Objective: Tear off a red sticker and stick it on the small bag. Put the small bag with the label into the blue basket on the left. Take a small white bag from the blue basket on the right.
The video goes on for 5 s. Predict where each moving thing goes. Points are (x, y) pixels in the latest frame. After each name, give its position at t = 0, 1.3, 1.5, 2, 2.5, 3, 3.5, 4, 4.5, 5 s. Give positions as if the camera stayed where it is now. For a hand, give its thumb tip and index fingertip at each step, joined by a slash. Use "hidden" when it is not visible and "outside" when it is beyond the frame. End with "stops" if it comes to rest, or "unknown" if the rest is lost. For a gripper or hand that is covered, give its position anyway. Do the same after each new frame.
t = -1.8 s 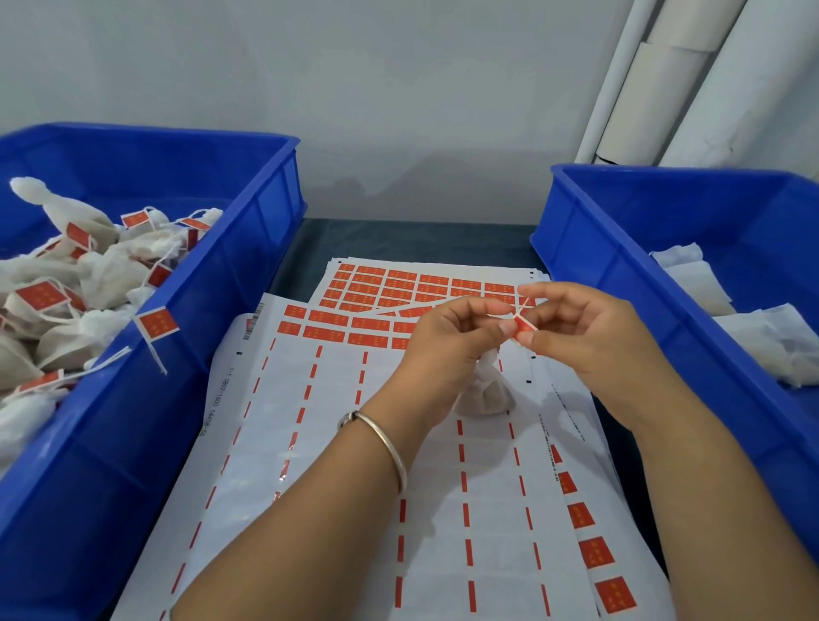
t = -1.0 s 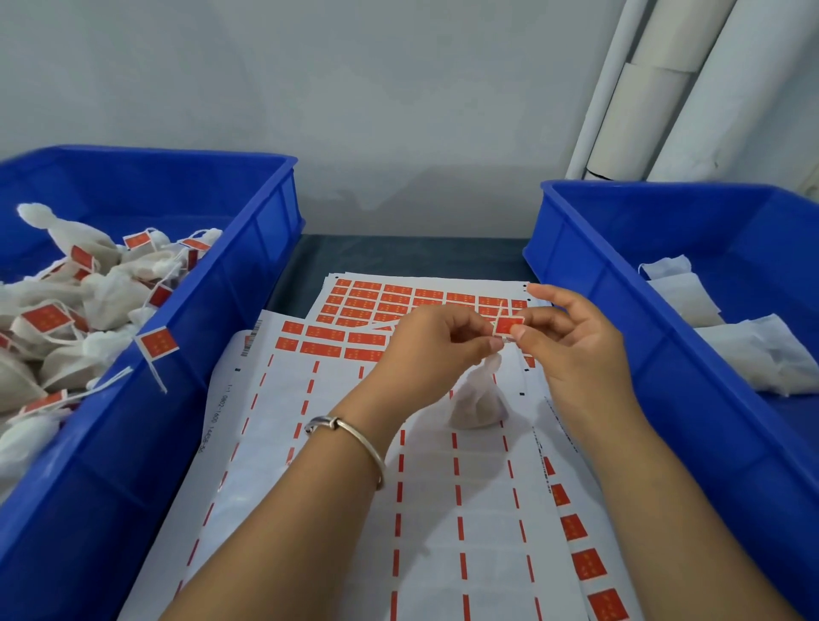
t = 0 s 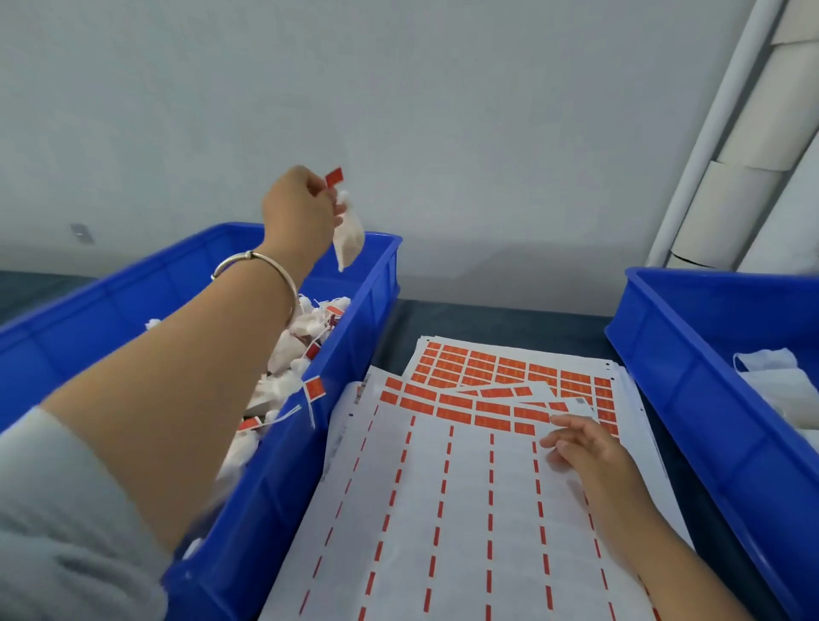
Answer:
small white drawstring bag: outside outside outside outside (740, 337) (508, 456) (502, 458) (512, 474) (499, 484) (502, 475)
left hand: (322, 187)/(327, 190) (533, 493)/(520, 462) (536, 486)/(523, 451) (534, 484)/(519, 448) (541, 449)/(527, 415) (512, 399)/(513, 404) (498, 419)/(497, 409) (519, 433)/(520, 416) (470, 401)/(477, 403) (422, 380)/(432, 376)
right hand: (558, 431)/(546, 428) (818, 389)/(796, 407) outside outside (742, 354)/(751, 353) (519, 435)/(496, 430) (496, 444)/(493, 438) (514, 440)/(505, 424) (484, 447)/(494, 449) (470, 472)/(479, 471)

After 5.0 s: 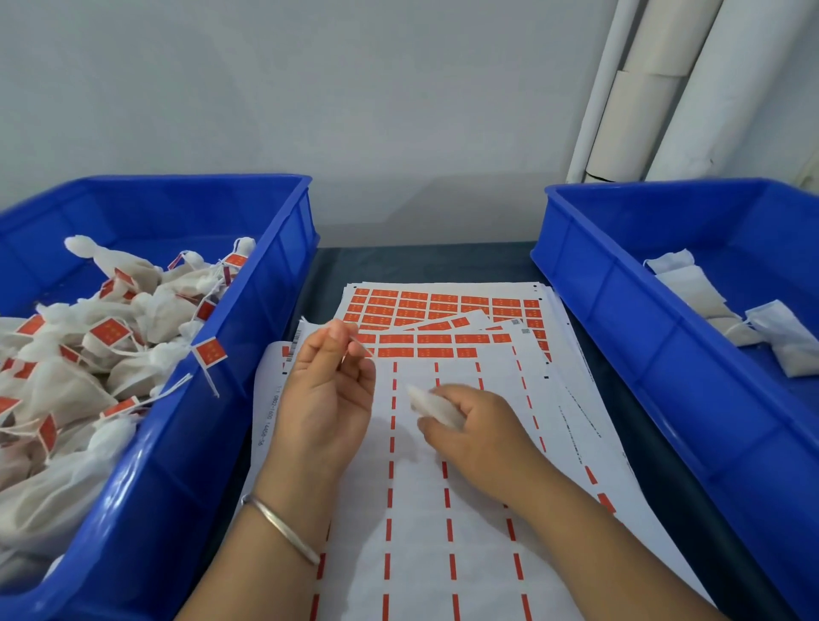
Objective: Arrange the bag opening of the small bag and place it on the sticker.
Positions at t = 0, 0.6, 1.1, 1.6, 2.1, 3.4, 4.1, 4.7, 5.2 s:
small white drawstring bag: (438, 408) (494, 392) (474, 383) (450, 414) (455, 405) (470, 418) (473, 418) (481, 434) (480, 440)
left hand: (338, 322)/(350, 317) (377, 346)/(382, 348) (456, 383)/(468, 385) (440, 372)/(447, 382) (426, 366)/(440, 376) (432, 381)/(455, 370) (459, 389)/(453, 370) (405, 360)/(405, 359) (436, 356)/(433, 346)
right hand: (407, 413)/(416, 409) (491, 352)/(475, 350) (452, 386)/(442, 401) (429, 423)/(418, 433) (432, 403)/(434, 389) (457, 386)/(436, 376) (453, 378)/(437, 372) (452, 415)/(433, 389) (470, 367)/(446, 375)

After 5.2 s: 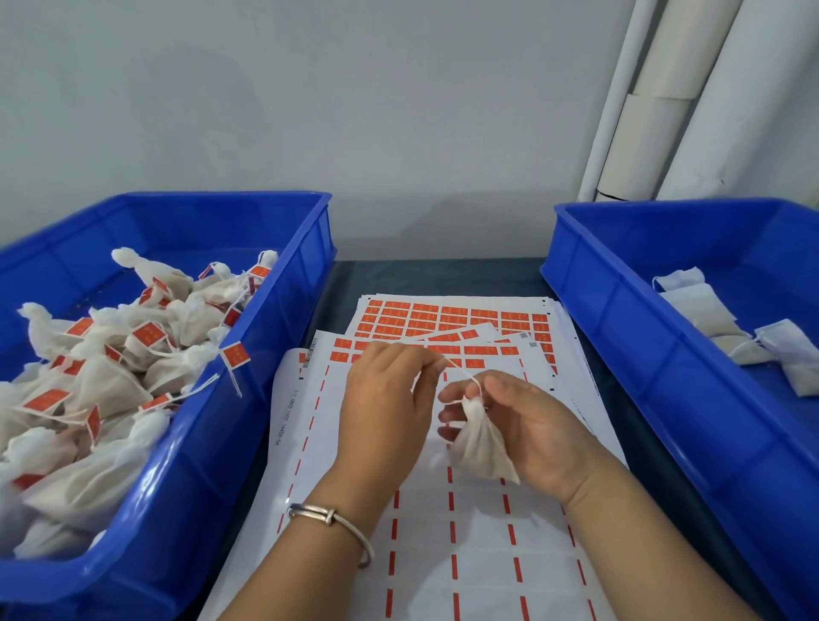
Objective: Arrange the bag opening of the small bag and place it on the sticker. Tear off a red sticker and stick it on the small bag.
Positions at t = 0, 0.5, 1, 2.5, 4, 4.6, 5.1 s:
small white drawstring bag: (480, 444) (543, 386) (523, 403) stops
left hand: (442, 365)/(439, 356) (466, 352)/(462, 339) (491, 380)/(468, 351) (479, 362)/(459, 365) (481, 355)/(477, 348) (492, 371)/(483, 361) (474, 355)/(469, 358)
right hand: (473, 376)/(450, 383) (524, 326)/(510, 332) (513, 345)/(500, 347) stops

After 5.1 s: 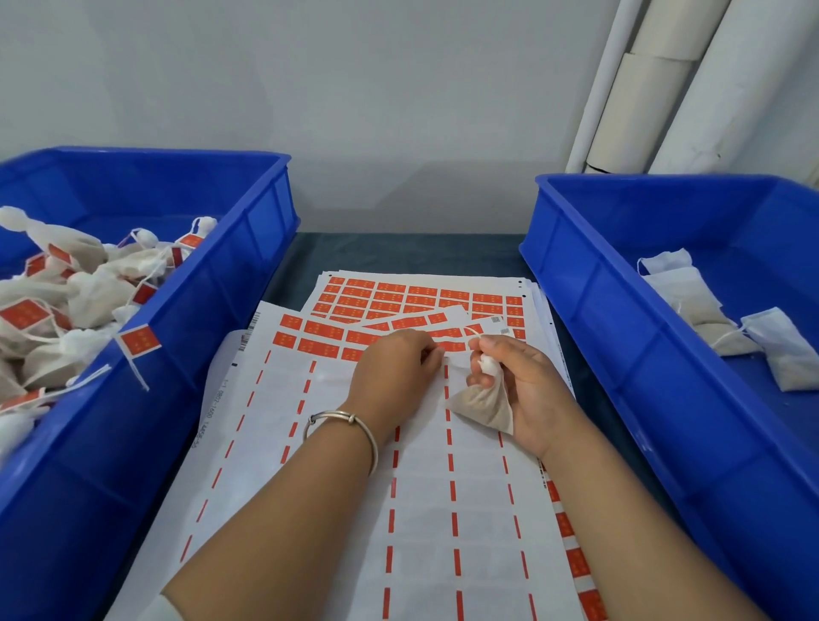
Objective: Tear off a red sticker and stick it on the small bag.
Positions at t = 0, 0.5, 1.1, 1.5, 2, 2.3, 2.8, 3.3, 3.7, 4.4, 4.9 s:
small white drawstring bag: (485, 398) (484, 398) (457, 391) (470, 398) (464, 398) (458, 396) (455, 406) (452, 408) (448, 404) (447, 400) (426, 346)
red sticker label: hidden (404, 332) (473, 310) (491, 323) (496, 326) (503, 334) (508, 342) (494, 335) (487, 331) (485, 330) (443, 273)
left hand: (439, 340)/(434, 343) (395, 309)/(402, 322) (455, 299)/(475, 312) (471, 310)/(496, 321) (473, 312)/(491, 322) (485, 319)/(501, 329) (510, 341)/(507, 333) (508, 339)/(496, 337) (497, 343)/(488, 337) (486, 335)/(481, 334) (433, 271)/(433, 276)
right hand: (477, 334)/(463, 332) (475, 335)/(462, 338) (479, 321)/(470, 332) (505, 311)/(509, 307) (510, 306)/(513, 307) (514, 305)/(514, 310) (513, 309)/(510, 309) (503, 315)/(496, 313) (488, 327)/(497, 305) (482, 337)/(497, 304) (463, 358)/(464, 333)

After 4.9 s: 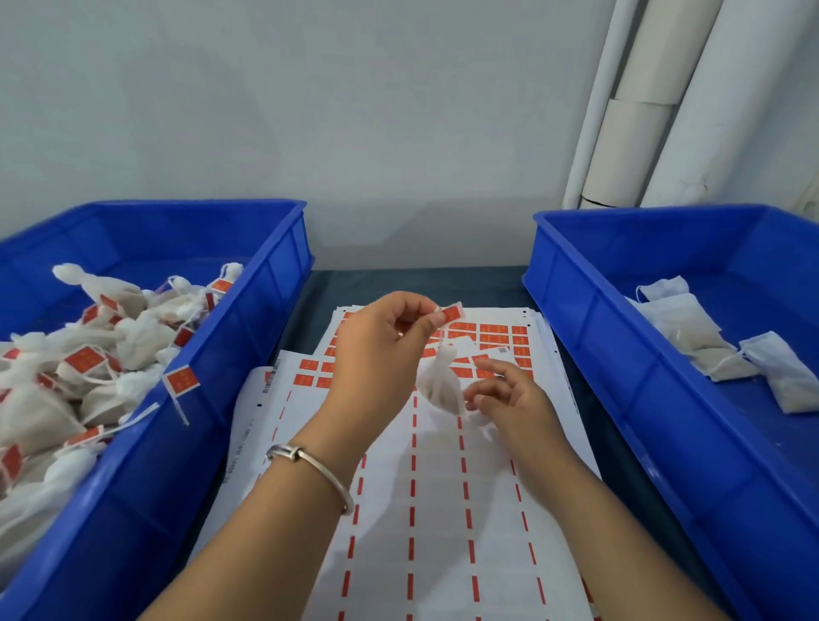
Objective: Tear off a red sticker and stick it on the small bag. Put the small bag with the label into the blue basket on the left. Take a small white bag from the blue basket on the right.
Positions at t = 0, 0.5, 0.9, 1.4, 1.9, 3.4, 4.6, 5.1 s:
small white drawstring bag: (439, 379) (217, 243) (165, 264) (180, 273) (194, 281) hidden hidden hidden
red sticker label: (452, 312) (201, 142) (133, 206) (170, 243) (204, 277) hidden hidden hidden
small white drawstring bag: hidden hidden hidden hidden hidden (642, 209) (412, 440) (412, 439)
left hand: (442, 310)/(442, 316) (179, 142)/(182, 146) (134, 217)/(137, 239) (228, 244)/(240, 248) (436, 438)/(437, 418) (438, 436)/(437, 413) (434, 412)/(429, 409) (431, 411)/(424, 408)
right hand: (473, 387)/(472, 364) (474, 390)/(465, 378) (475, 390)/(463, 385) (448, 411)/(440, 410) (591, 262)/(560, 263) (687, 154)/(667, 163) (436, 393)/(429, 380) (521, 353)/(511, 346)

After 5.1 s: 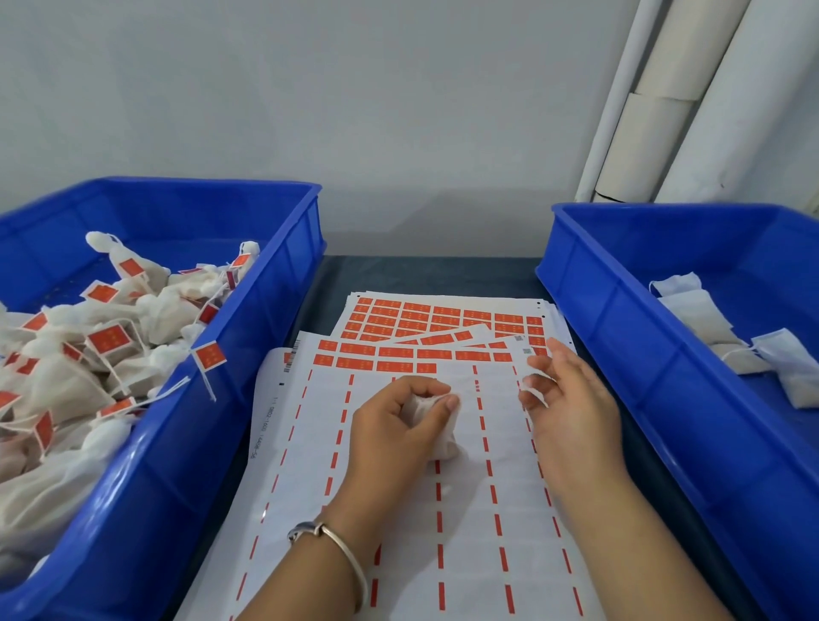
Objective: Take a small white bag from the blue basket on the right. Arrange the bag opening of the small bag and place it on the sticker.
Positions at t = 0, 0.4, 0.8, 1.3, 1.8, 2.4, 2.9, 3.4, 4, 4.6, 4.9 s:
small white drawstring bag: (435, 424) (438, 427) (431, 425) (443, 471) (445, 423) (479, 446) (511, 405) (465, 455) (460, 428) (460, 415) (464, 412)
left hand: (456, 397)/(448, 393) (458, 396)/(451, 394) (448, 402)/(444, 399) (458, 402)/(469, 428) (434, 372)/(450, 370) (370, 346)/(377, 352) (472, 409)/(469, 415) (460, 394)/(470, 402) (439, 383)/(448, 395) (439, 393)/(457, 401) (446, 396)/(452, 393)
right hand: (545, 342)/(535, 334) (462, 394)/(459, 392) (487, 375)/(491, 379) (513, 365)/(504, 369) (490, 365)/(473, 373) (447, 400)/(438, 424) (493, 366)/(491, 343) (433, 420)/(414, 420) (430, 427)/(447, 402) (437, 405)/(438, 396) (447, 392)/(447, 394)

